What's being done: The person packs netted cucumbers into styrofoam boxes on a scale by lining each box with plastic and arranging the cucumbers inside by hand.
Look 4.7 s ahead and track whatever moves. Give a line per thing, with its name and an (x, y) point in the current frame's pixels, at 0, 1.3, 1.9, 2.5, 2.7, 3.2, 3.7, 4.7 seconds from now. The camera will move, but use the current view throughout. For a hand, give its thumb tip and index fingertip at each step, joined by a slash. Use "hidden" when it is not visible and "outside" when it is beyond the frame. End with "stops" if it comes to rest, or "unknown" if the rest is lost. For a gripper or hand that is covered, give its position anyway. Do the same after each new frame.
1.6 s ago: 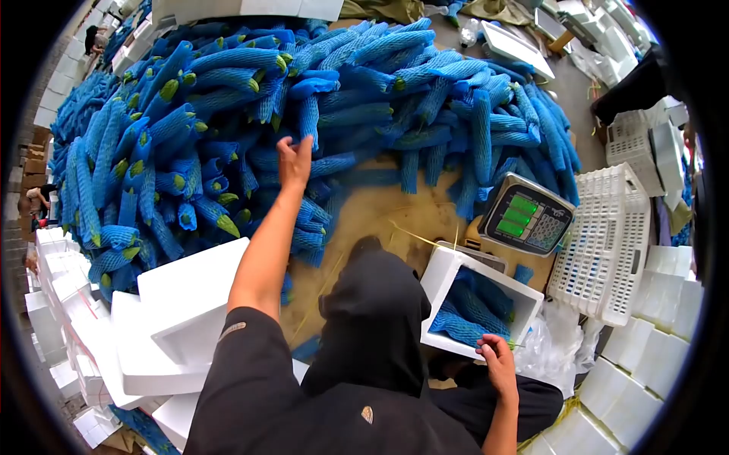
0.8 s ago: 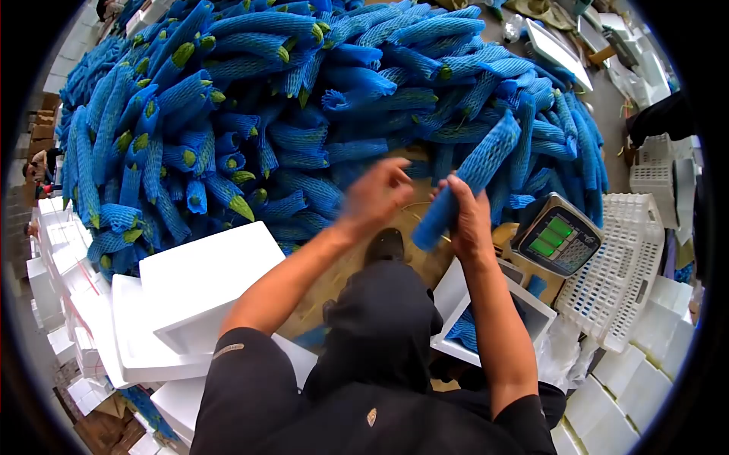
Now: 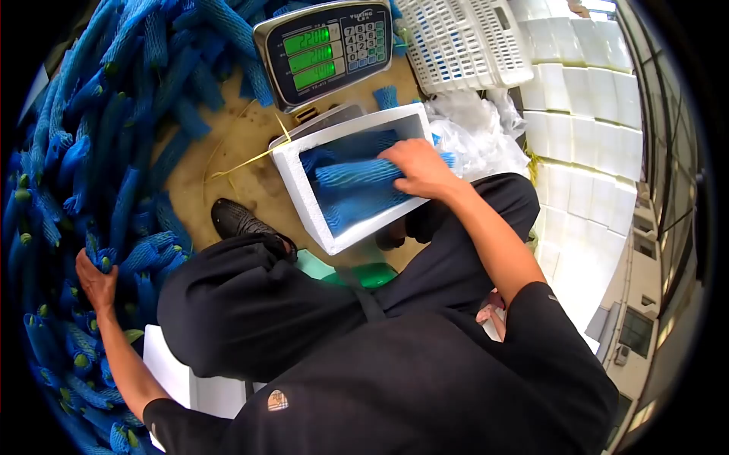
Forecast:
cucumber in blue foam net: (374, 173) (433, 219) stops
cucumber in blue foam net: hidden (238, 197) (411, 94) (353, 159) (350, 166) (346, 161) (365, 160) (365, 160)
cucumber in blue foam net: hidden (139, 62) (298, 142) (292, 137) (299, 131) (313, 108) (383, 103) (350, 142)
right hand: (396, 180)/(384, 154) (251, 289)/(217, 201) (439, 171)/(436, 126) (376, 167)/(370, 139) (374, 171)/(366, 148) (362, 173)/(367, 140) (427, 158)/(435, 125) (376, 166)/(369, 141)

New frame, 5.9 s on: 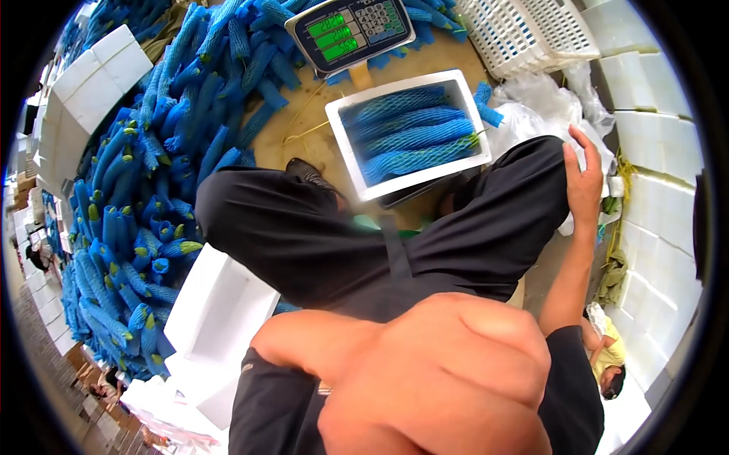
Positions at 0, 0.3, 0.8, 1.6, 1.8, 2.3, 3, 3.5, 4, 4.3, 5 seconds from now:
cucumber in blue foam net: hidden hidden (159, 196) (217, 181) (221, 180) (218, 155) (380, 65) (399, 123) (397, 117) (413, 114) (477, 99)
left hand: outside/(526, 440) outside/(534, 448) (201, 177)/(210, 167) (223, 191)/(210, 177) (229, 187)/(216, 180) (222, 165)/(212, 155) (387, 60)/(390, 71) (326, 50)/(311, 42) (276, 41)/(269, 38) (389, 124)/(373, 98) (409, 179)/(410, 139)
right hand: (568, 145)/(572, 129) (545, 141)/(548, 125) (545, 140)/(548, 127) (541, 131)/(541, 122) (538, 130)/(538, 122) (540, 132)/(540, 123) (403, 142)/(413, 90) (429, 130)/(414, 107) (443, 112)/(443, 100) (424, 127)/(425, 129) (468, 93)/(474, 90)

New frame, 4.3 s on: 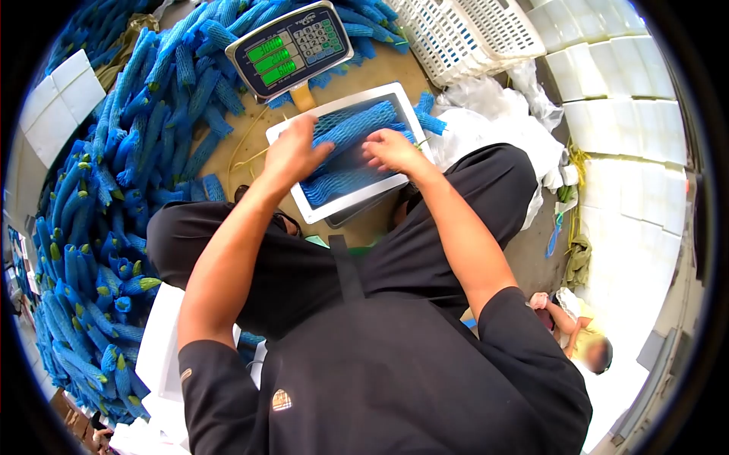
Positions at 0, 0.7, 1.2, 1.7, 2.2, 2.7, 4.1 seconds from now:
cucumber in blue foam net: (351, 132) (412, 111) (366, 139) (357, 137) (351, 142) (349, 137) (346, 131)
left hand: (328, 145)/(311, 120) (352, 197)/(350, 157) (343, 205)/(341, 168) (346, 128)/(344, 114) (348, 126)/(352, 109) (348, 119)/(352, 109) (377, 175)/(380, 130)
right hand: (364, 144)/(366, 146) (405, 106)/(412, 101) (364, 151)/(350, 125) (362, 112)/(365, 109) (360, 109)/(363, 109) (361, 106)/(365, 107) (401, 160)/(404, 157)

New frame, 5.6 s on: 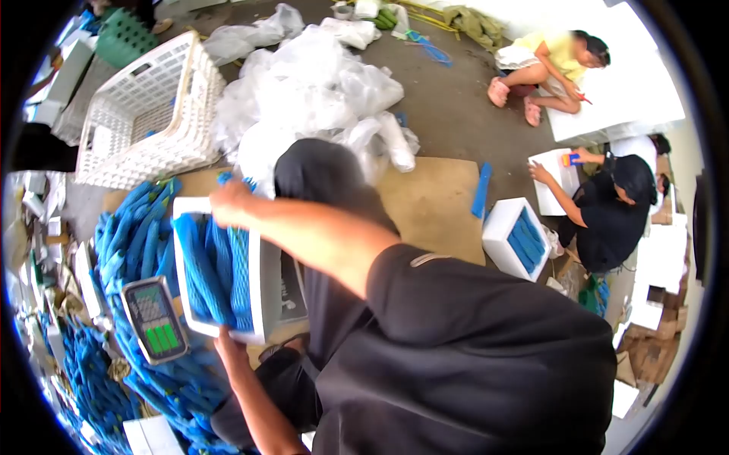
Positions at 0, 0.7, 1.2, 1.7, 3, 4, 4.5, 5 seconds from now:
cucumber in blue foam net: (199, 267) (199, 267) (199, 267) (199, 267) (420, 225) stops
white styrofoam box: (222, 271) (286, 89) (419, 206) (415, 226) stops
left hand: (224, 322)/(226, 318) (190, 126)/(181, 127) (379, 202)/(364, 197) (381, 221)/(365, 209) (226, 188)/(229, 176) stops
right hand: (222, 217)/(223, 212) (375, 71)/(388, 77) (466, 213)/(466, 212) (456, 238)/(458, 237) (421, 234)/(430, 220) (364, 211)/(365, 198) (313, 251)/(309, 224) (313, 249)/(309, 224)

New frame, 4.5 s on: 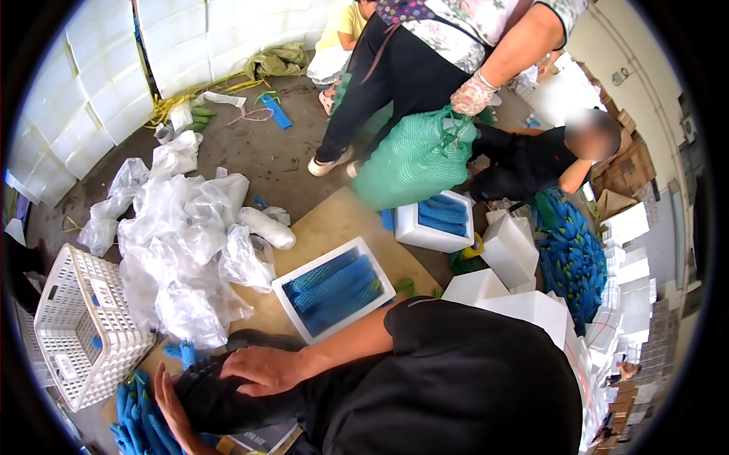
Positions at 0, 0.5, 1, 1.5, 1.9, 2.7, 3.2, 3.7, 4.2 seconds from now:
white styrofoam box: (334, 289) (334, 289) (334, 289) (334, 289) (334, 289) (334, 289) (334, 289) (324, 284) (318, 286)
left hand: (163, 376)/(162, 363) (164, 375)/(161, 362) (163, 375)/(161, 363) (163, 376)/(163, 364) (162, 375)/(161, 363) (165, 381)/(162, 369) (173, 415)/(174, 393) (169, 409)/(170, 390) outside
right hand: (245, 391)/(228, 375) (244, 390)/(228, 374) (244, 390)/(228, 374) (245, 389)/(227, 374) (245, 389)/(228, 374) (243, 388)/(225, 375) (236, 373)/(232, 366) (304, 334)/(305, 329) (315, 334)/(302, 316)

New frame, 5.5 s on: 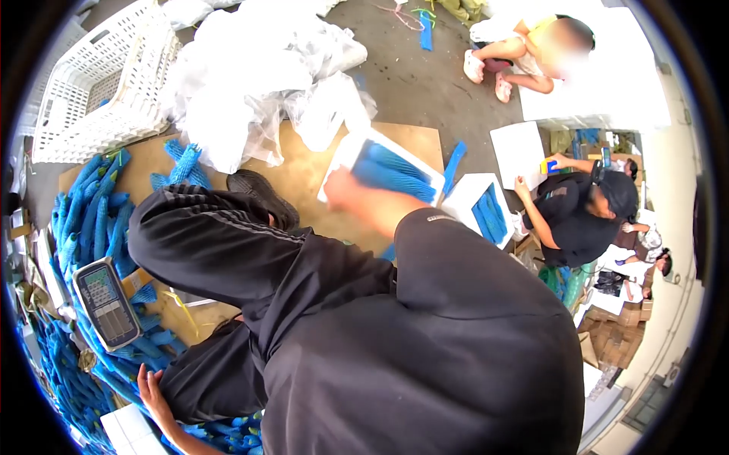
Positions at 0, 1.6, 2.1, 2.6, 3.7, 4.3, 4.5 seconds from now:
white styrofoam box: (385, 176) (412, 155) stops
white styrofoam box: hidden hidden hidden outside outside (146, 320) (163, 287)

